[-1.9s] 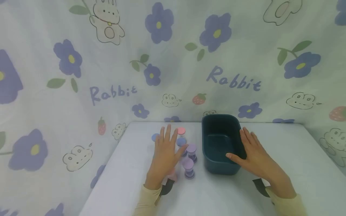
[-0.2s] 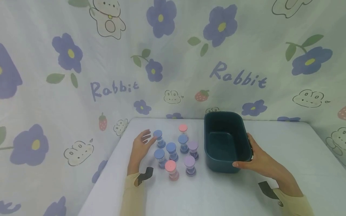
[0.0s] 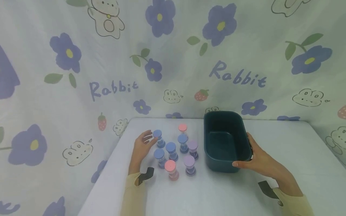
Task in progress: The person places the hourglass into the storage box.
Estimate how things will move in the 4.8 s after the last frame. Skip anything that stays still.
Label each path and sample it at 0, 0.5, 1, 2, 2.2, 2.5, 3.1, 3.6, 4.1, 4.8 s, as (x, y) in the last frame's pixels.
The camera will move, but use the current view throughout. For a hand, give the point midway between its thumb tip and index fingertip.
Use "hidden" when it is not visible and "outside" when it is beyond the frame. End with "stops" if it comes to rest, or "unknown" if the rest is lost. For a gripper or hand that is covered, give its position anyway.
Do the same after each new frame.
blue hourglass: (159, 139) (160, 139) (159, 140) (154, 136) (156, 136) (158, 132) (170, 126) (185, 122) (199, 119) (211, 120)
left hand: (148, 135) (151, 136) (151, 136) (145, 132) (146, 131) (148, 126) (161, 118) (176, 113) (192, 111) (205, 111)

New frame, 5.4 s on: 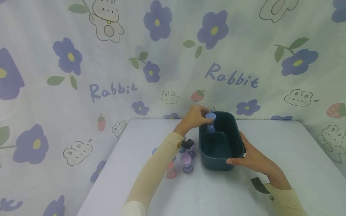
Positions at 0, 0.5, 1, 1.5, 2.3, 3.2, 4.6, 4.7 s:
blue hourglass: (211, 122) (209, 127) (210, 128) stops
left hand: (206, 117) (206, 122) (206, 124) (206, 126) (205, 127) (204, 127) (162, 124) (160, 126)

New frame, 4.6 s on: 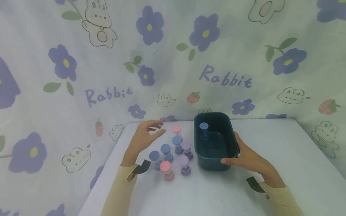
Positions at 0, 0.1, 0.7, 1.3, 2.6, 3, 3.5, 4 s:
blue hourglass: (156, 160) (156, 160) (156, 160) (156, 160) (154, 159) (151, 153) (156, 144) (168, 134)
left hand: (158, 127) (156, 128) (142, 146) (146, 158) (144, 156) (139, 149) (144, 139) (156, 128)

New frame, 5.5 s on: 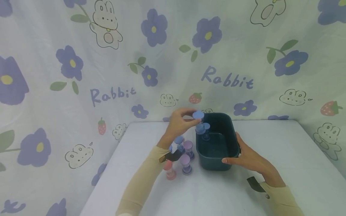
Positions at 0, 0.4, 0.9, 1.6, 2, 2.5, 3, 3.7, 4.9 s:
blue hourglass: (200, 122) (203, 126) (206, 130) (207, 136) (206, 137) (206, 138) stops
left hand: (194, 116) (198, 121) (200, 125) (202, 130) (202, 132) (202, 135) stops

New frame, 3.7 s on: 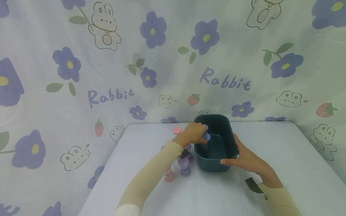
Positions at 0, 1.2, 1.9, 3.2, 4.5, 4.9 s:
left hand: (200, 139) (199, 138) (184, 122) (158, 138) (160, 150) (160, 151)

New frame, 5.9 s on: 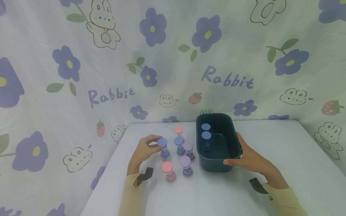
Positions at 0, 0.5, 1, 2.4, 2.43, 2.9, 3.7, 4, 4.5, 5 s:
blue hourglass: (164, 148) (162, 140) (168, 135) (197, 131) (198, 132) (203, 133) (209, 140) (208, 141) (209, 143) (209, 146)
left hand: (157, 144) (152, 137) (158, 131) (189, 125) (190, 126) (196, 127) (204, 135) (204, 136) (204, 139) (205, 142)

